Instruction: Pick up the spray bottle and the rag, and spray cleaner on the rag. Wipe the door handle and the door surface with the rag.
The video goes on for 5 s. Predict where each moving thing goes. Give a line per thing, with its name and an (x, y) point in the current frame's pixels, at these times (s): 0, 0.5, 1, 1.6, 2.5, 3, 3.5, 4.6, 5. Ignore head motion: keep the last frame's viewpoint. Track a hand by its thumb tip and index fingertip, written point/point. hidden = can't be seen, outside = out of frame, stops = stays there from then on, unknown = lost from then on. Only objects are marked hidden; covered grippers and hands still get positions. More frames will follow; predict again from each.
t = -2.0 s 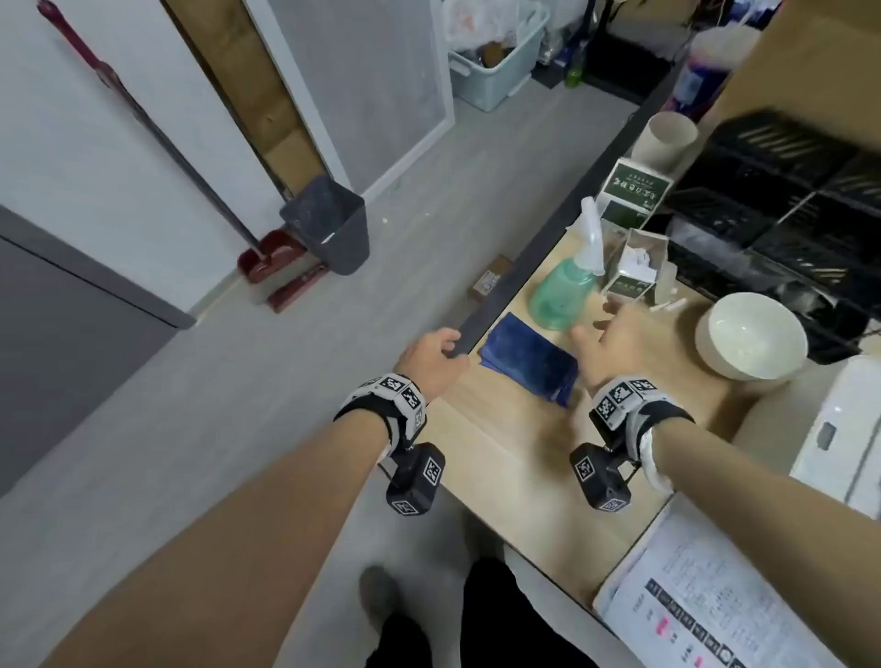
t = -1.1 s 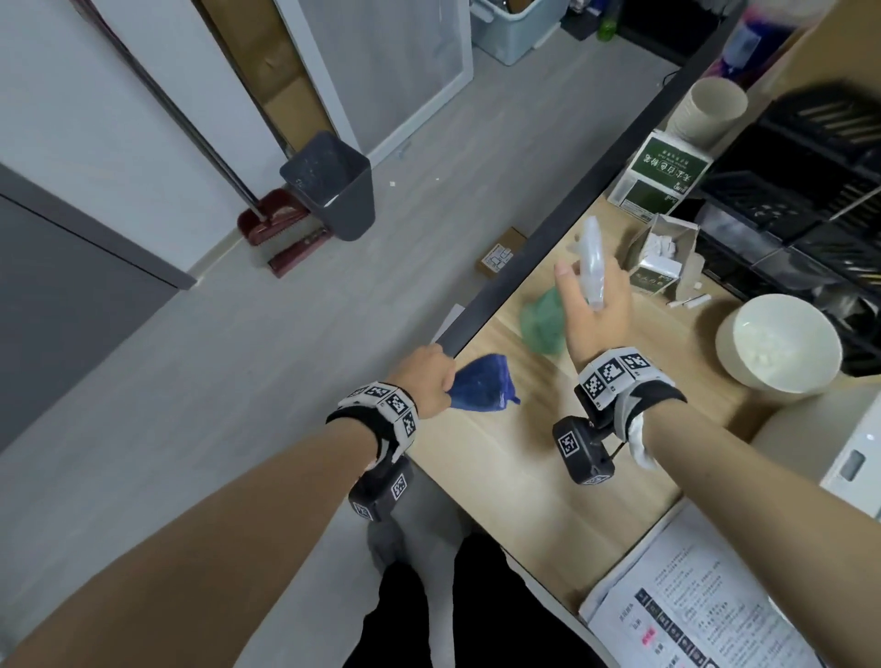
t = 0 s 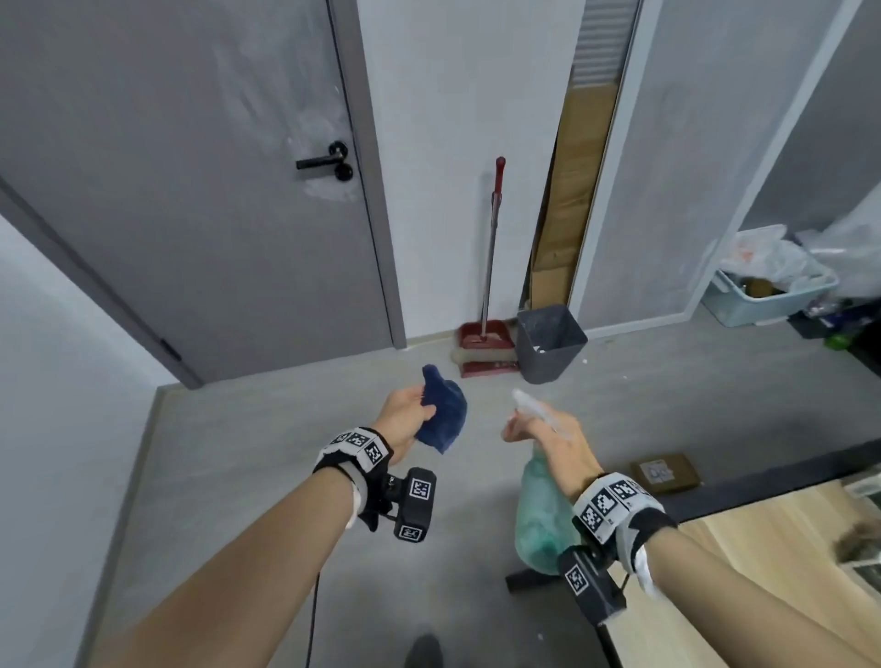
green spray bottle: (541, 496) (487, 500) (468, 511) (460, 489) (474, 513) (570, 492) (742, 563) (768, 581) (768, 581)
blue rag: (442, 409) (434, 399) (422, 378) (406, 400) (411, 402) (464, 423) (614, 480) (528, 438) (381, 397)
left hand: (429, 411)/(439, 395) (418, 415)/(430, 384) (406, 397)/(415, 365) (406, 395)/(412, 383) (392, 392)/(400, 373) (448, 400)/(454, 392) (604, 455)/(606, 450) (524, 414)/(536, 407) (393, 371)/(394, 364)
right hand: (520, 413)/(511, 437) (470, 424)/(468, 448) (443, 434)/(445, 461) (436, 413)/(441, 440) (450, 433)/(452, 455) (580, 437)/(587, 456) (751, 505)/(764, 529) (594, 433)/(592, 409) (420, 387)/(433, 402)

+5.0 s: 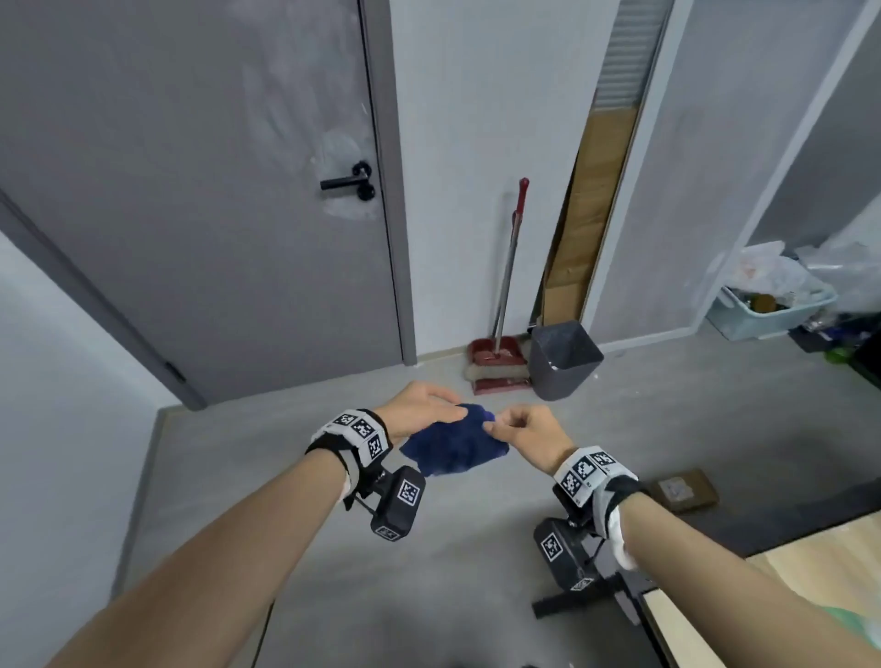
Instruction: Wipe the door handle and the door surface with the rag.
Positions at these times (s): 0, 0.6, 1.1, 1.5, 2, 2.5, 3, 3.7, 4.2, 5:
blue rag: (454, 442) (406, 339) (372, 239) (337, 207) (353, 184) (364, 162) (324, 170) (387, 191) (363, 165) (351, 164)
left hand: (463, 413)/(459, 404) (405, 325)/(406, 316) (361, 226)/(362, 223) (330, 191)/(333, 192) (331, 180)/(332, 176) (322, 184)/(323, 182) (310, 180)/(319, 186) (327, 182)/(336, 179) (331, 183)/(335, 182) (333, 187)/(332, 182)
right hand: (487, 428)/(501, 443) (423, 320)/(435, 324) (381, 240)/(386, 236) (350, 213)/(358, 211) (359, 179)/(361, 181) (365, 175)/(363, 166) (324, 195)/(316, 181) (396, 185)/(392, 188) (362, 164)/(364, 154) (351, 188)/(342, 171)

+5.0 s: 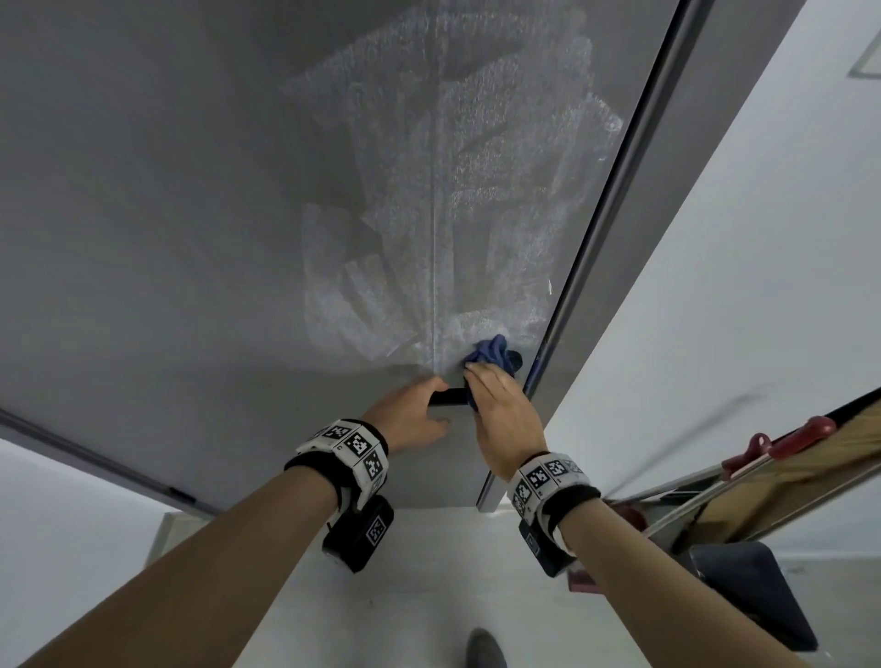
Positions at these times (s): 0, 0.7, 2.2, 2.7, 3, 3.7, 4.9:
blue rag: (487, 357) (517, 373) (580, 28) (404, 63) (416, 77) (328, 139) (454, 99)
left hand: (448, 422)/(447, 396) (447, 420)/(450, 391) (222, 17)/outside (218, 119)/outside (232, 134)/outside (262, 183)/outside (265, 196)/outside
right hand: (480, 406)/(468, 368) (510, 394)/(521, 362) (517, 65)/outside (363, 118)/outside (414, 112)/(421, 45) (314, 230)/(310, 145) (423, 181)/(440, 92)

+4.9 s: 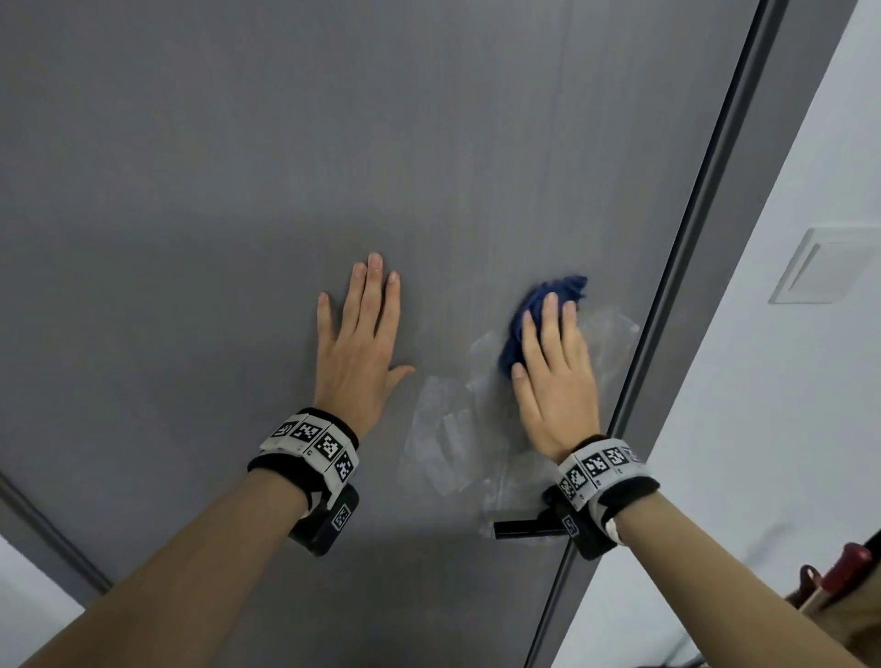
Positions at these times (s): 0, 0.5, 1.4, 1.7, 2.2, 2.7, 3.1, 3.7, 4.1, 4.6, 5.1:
blue rag: (538, 320) (619, 351) (610, 365) (474, 367) (573, 383) (553, 395) (413, 393) (429, 389) (458, 444) (592, 420) (465, 455)
left hand: (407, 374)/(386, 279) (426, 367)/(438, 291) (439, 378)/(452, 306) (409, 391)/(408, 320) (427, 412)/(426, 342) (421, 426)/(420, 357) (374, 439)/(357, 374) (381, 448)/(364, 382) (414, 453)/(408, 387) (459, 450)/(463, 382) (412, 470)/(417, 405)
right hand: (519, 365)/(529, 315) (606, 386)/(618, 343) (591, 400)/(609, 358) (460, 424)/(470, 375) (566, 424)/(572, 378) (533, 441)/(547, 396) (421, 451)/(416, 406) (453, 421)/(439, 379) (480, 478)/(467, 435) (586, 457)/(597, 414) (470, 498)/(469, 453)

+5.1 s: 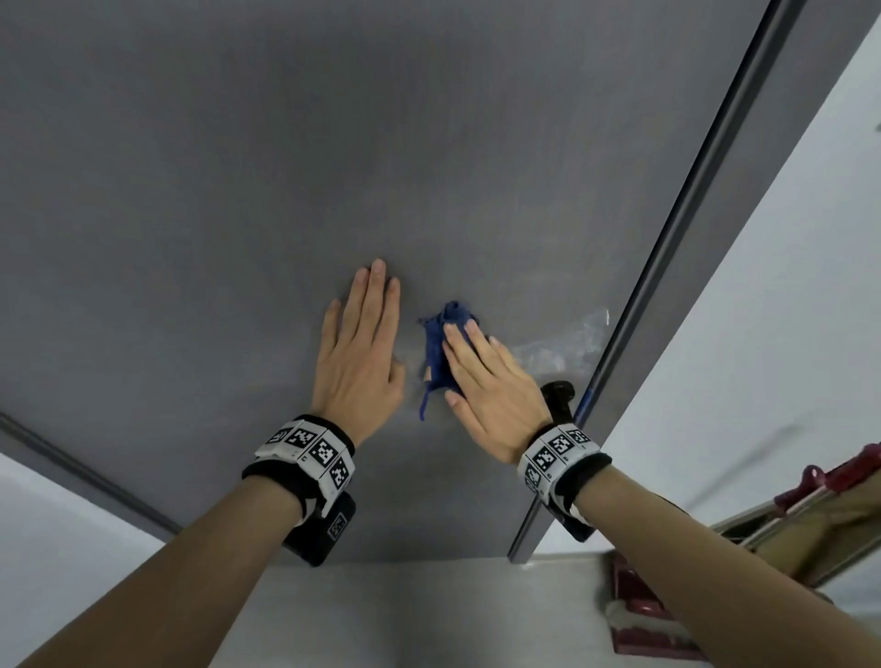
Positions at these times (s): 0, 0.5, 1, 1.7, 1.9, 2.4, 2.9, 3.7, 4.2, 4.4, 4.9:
blue rag: (447, 346) (559, 334) (553, 353) (558, 368) (572, 367) (569, 388) (479, 383) (502, 402) (512, 411) (517, 433) (479, 424)
left hand: (382, 359)/(385, 282) (406, 358)/(391, 297) (426, 352)/(404, 303) (420, 360)/(415, 315) (426, 360)/(415, 314) (417, 365)/(413, 317) (372, 379)/(357, 337) (384, 409)/(383, 371) (459, 427)/(475, 393) (457, 419)/(474, 384) (449, 415)/(440, 378)
right hand: (452, 392)/(452, 343) (556, 372)/(568, 325) (538, 393)/(556, 347) (554, 389)/(563, 348) (544, 390)/(572, 340) (561, 415)/(583, 355) (448, 412)/(466, 357) (478, 420)/(504, 389) (498, 440)/(510, 409) (494, 458)/(505, 426) (462, 450)/(472, 418)

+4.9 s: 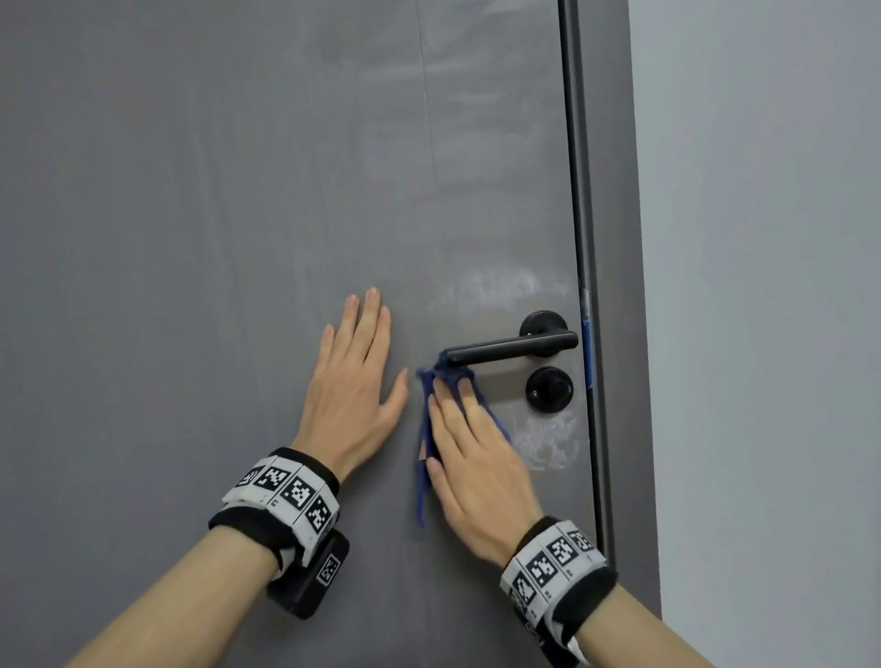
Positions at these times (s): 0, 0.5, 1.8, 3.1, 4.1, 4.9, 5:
blue rag: (452, 404) (467, 365) (587, 261) (558, 255) (482, 449) (562, 442) (569, 440)
left hand: (402, 373)/(382, 308) (389, 379)/(387, 319) (392, 362)/(389, 295) (394, 314)/(396, 249) (396, 424)/(401, 362) (406, 466)/(409, 391) (407, 469)/(412, 394)
right hand: (433, 456)/(440, 399) (449, 407)/(464, 345) (597, 268)/(599, 246) (564, 273)/(577, 299) (474, 520)/(477, 462) (543, 495)/(557, 437) (548, 487)/(567, 431)

